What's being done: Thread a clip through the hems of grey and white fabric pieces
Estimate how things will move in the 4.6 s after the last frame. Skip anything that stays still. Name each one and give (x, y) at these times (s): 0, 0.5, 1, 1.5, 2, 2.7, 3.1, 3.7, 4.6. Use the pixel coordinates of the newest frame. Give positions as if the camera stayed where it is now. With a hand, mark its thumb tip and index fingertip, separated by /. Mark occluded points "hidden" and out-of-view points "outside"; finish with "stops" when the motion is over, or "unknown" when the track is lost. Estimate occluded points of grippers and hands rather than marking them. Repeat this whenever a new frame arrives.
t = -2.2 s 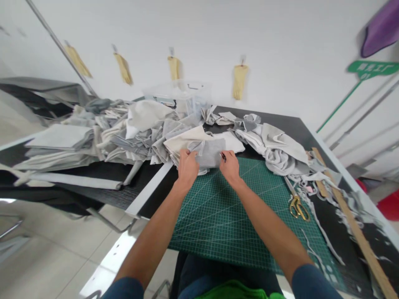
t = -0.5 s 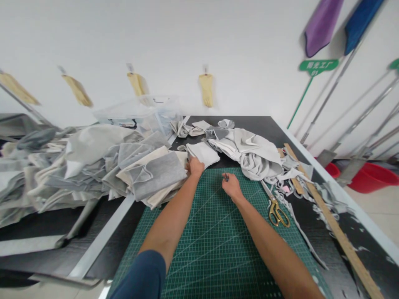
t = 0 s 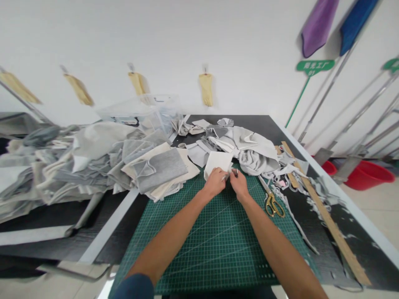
small black thread snips: (235, 173) (227, 185) (230, 187) (236, 186) (242, 185) (244, 181) (241, 182) stops
large white fabric piece: (218, 164) (219, 172) (216, 171) (219, 185) (213, 182) (219, 181) (219, 178) (216, 175) (219, 179)
right hand: (232, 174)/(230, 171) (225, 187)/(222, 182) (224, 186)/(221, 185) (231, 183)/(233, 182) (235, 183)/(236, 176) (234, 178)/(235, 180) (233, 178)/(234, 181) (233, 180)/(238, 179) (233, 188)/(238, 174)

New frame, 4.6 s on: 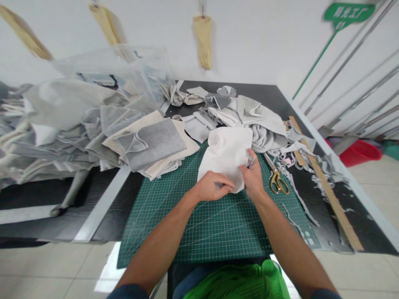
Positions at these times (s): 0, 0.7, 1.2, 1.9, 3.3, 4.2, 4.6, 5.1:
small black thread snips: (251, 162) (239, 177) (245, 165) (237, 170) (230, 168) (230, 170) (230, 170) (234, 168)
large white fabric piece: (226, 156) (225, 191) stops
left hand: (230, 187)/(237, 189) (225, 172)/(225, 171) (220, 166)/(223, 166) (221, 169)/(224, 169) (222, 165)/(224, 167) (224, 169)/(227, 167) (224, 169)/(227, 168) (221, 168)/(223, 169)
right hand: (239, 166)/(245, 150) (237, 188)/(229, 191) (234, 164)/(229, 162) (225, 170)/(225, 168) (225, 173)/(220, 158) (223, 172)/(218, 165) (223, 173)/(219, 165) (227, 168)/(225, 162)

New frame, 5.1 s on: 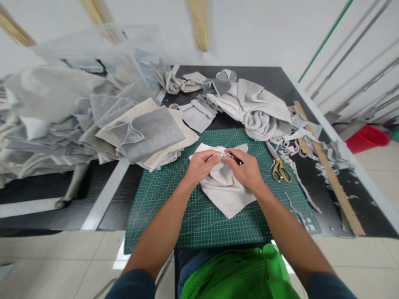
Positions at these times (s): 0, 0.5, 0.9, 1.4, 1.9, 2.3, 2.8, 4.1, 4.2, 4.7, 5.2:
small black thread snips: (234, 158) (243, 155) (240, 158) (233, 161) (245, 153) (248, 153) (246, 154) (239, 157) (234, 157) (232, 159) (232, 160)
large white fabric piece: (225, 184) (223, 182) (211, 197) (210, 196) (211, 198) (211, 200) (211, 201) (210, 204) stops
left hand: (221, 158)/(223, 159) (202, 155)/(205, 164) (203, 157)/(203, 151) (201, 159)/(200, 149) (214, 156)/(220, 153) (224, 162)/(228, 167) (226, 161)/(227, 161) (219, 155)/(221, 154) stops
right hand: (227, 158)/(224, 152) (237, 155)/(240, 153) (234, 160)/(237, 162) (232, 165)/(231, 163) (232, 153)/(233, 154) (233, 154)/(236, 151) (233, 155)/(234, 153) (230, 158)/(228, 147) (228, 159)/(225, 149) (227, 159)/(222, 151) (226, 160)/(221, 153)

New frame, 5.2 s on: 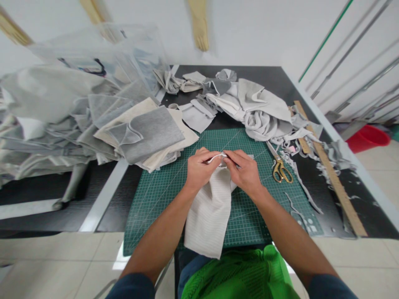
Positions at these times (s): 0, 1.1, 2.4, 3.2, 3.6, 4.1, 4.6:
small black thread snips: (232, 160) (235, 161) (245, 151) (238, 161) (251, 154) (250, 154) (241, 156)
large white fabric piece: (209, 205) (210, 204) (213, 205) (207, 187) (219, 176) (221, 179) (220, 193)
left hand: (221, 156)/(223, 156) (219, 156)/(222, 155) (218, 172)/(224, 157) (195, 147)/(195, 148) (194, 155)/(193, 145) (203, 153)/(198, 140) (218, 168)/(219, 164)
right hand: (226, 160)/(221, 153) (227, 162)/(222, 156) (242, 158)/(237, 148) (229, 171)/(221, 158) (234, 160)/(236, 157) (235, 153)/(234, 152) (229, 154)/(228, 156)

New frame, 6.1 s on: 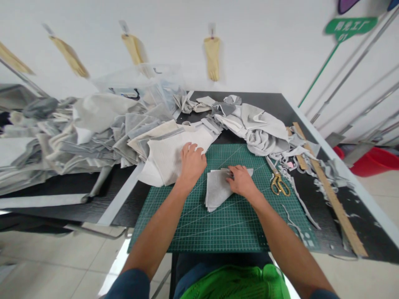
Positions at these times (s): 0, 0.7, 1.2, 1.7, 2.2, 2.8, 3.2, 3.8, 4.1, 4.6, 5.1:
small black thread snips: (230, 174) (248, 163) (244, 167) (240, 169) (242, 167) (241, 167) (239, 168) (239, 168) (237, 166) (238, 165) (233, 167)
stack of grey fabric squares: (221, 187) (229, 176) (231, 177) (228, 179) stops
left hand: (204, 156)/(206, 152) (216, 159)/(216, 161) (218, 167)/(215, 158) (226, 169)/(227, 164) (221, 175)/(217, 175) (221, 160)/(222, 151) (230, 174)/(232, 166) (225, 168)/(225, 164) (223, 165)/(224, 167) (222, 164)/(222, 164) (223, 165)/(224, 164)
right hand: (228, 179)/(227, 173) (248, 168)/(243, 157) (243, 171)/(238, 163) (232, 171)/(233, 162) (235, 168)/(234, 165) (232, 162)/(229, 161) (229, 167)/(225, 169) (226, 168)/(229, 169) (233, 169)/(231, 160) (231, 167)/(235, 156) (227, 170)/(225, 157)

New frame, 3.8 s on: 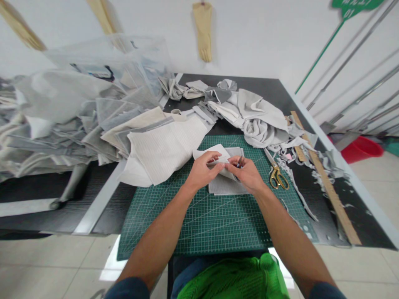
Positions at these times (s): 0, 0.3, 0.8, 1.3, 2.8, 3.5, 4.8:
small black thread snips: (239, 164) (236, 161) (237, 160) (233, 163) (235, 161) (236, 163) (231, 163)
small light grey fabric piece: (222, 161) (223, 166) stops
right hand: (225, 165)/(227, 165) (232, 165)/(230, 155) (230, 163)/(233, 149) (226, 167)/(223, 152) (229, 162)/(226, 157) (227, 162)/(227, 167) (227, 166)/(223, 158)

